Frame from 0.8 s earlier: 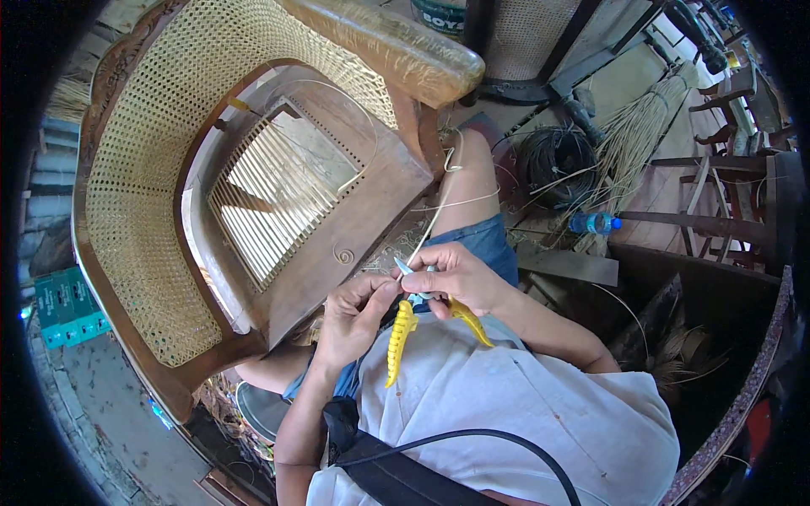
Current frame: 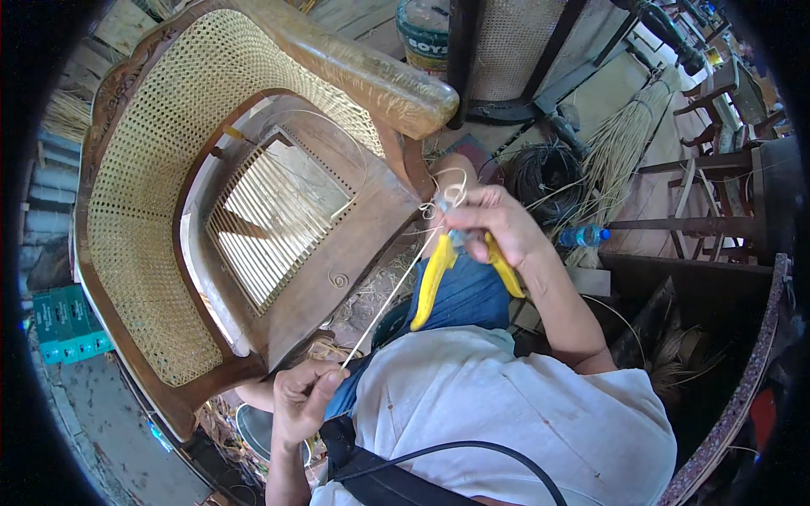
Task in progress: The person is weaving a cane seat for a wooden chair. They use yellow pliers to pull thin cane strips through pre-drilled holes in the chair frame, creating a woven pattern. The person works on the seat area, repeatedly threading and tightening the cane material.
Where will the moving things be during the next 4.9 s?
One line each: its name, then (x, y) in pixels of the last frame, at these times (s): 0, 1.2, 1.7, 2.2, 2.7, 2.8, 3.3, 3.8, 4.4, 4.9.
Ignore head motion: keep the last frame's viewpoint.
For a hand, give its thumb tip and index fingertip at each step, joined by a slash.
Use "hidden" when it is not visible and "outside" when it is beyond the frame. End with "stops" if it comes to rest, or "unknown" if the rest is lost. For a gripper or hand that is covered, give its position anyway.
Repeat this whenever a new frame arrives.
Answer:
yellow-handled pliers: (453, 243) (391, 326) (434, 272) (432, 320) (415, 321) (398, 330) (410, 304) (490, 207) (391, 332) (399, 319)
thin cane strip: (404, 278) (404, 251) (409, 270) (409, 215) (417, 241) (414, 245) (409, 263) (420, 205) (414, 237) (404, 262)
left hand: (336, 377)/(340, 378) (368, 321)/(377, 324) (352, 358)/(356, 360) (369, 312)/(376, 317) (373, 320)/(382, 325) (376, 320)/(384, 324) (361, 344)/(365, 345) (348, 327)/(356, 328) (370, 321)/(379, 328) (359, 346)/(363, 347)
right hand: (455, 211)/(447, 220) (384, 304)/(380, 311) (427, 247)/(420, 258) (417, 258)/(399, 266) (407, 286)/(394, 290) (389, 305)/(383, 312) (404, 276)/(403, 289) (485, 176)/(460, 183) (383, 311)/(373, 308) (388, 300)/(389, 311)

